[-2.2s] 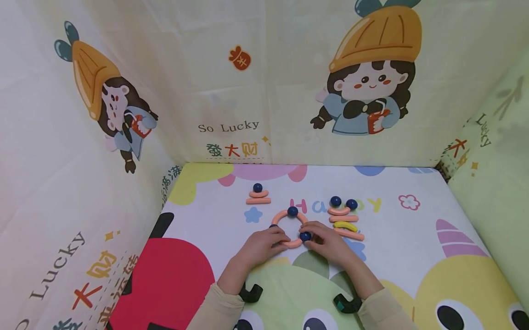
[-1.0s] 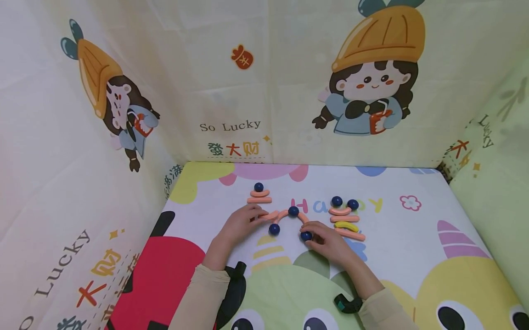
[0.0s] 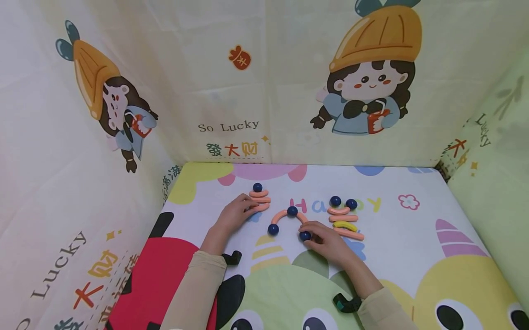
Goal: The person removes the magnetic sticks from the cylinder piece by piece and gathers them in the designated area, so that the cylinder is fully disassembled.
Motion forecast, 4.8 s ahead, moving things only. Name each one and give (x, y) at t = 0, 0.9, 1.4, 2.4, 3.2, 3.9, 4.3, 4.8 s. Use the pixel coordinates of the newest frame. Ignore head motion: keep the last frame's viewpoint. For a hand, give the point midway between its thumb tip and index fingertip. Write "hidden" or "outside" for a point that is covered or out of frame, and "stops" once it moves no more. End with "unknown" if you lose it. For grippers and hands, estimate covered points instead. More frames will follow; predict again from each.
dark blue magnetic ball: (273, 229) (273, 229) (273, 230) (273, 226) (259, 209) (246, 188) stops
left hand: (258, 210) (274, 228) (279, 233) (277, 229) (261, 210) (248, 186) stops

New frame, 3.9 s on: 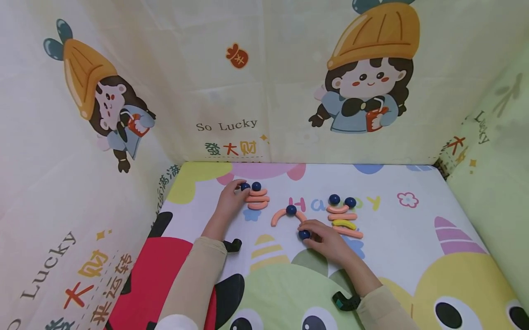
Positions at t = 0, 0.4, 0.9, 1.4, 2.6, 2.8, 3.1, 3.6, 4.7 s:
left hand: (247, 186) (247, 184) (249, 183) (247, 189) (286, 211) (286, 211) (286, 210) (283, 210) (267, 223)

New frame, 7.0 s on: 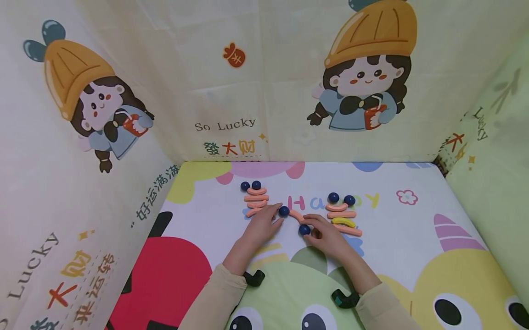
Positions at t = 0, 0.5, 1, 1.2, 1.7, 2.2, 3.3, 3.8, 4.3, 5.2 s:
dark blue magnetic ball: (283, 212) (283, 213) (282, 212) (281, 210) (274, 209) (253, 206) (243, 208) stops
left hand: (283, 213) (285, 212) (285, 212) (283, 210) (277, 210) (256, 205) (243, 207) (243, 204) (277, 211) (292, 215)

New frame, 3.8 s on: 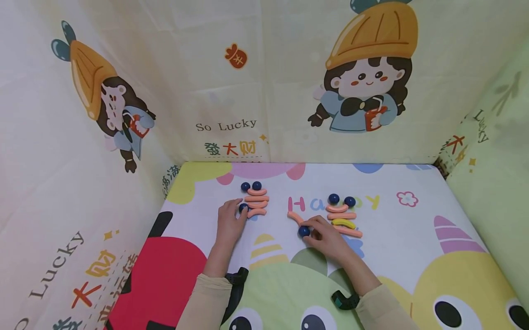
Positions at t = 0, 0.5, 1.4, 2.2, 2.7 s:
curved pink magnetic stick: (297, 217) (297, 218) (296, 218) (282, 215) (260, 218)
left hand: (243, 205) (278, 212) (292, 216) (280, 218) (259, 219)

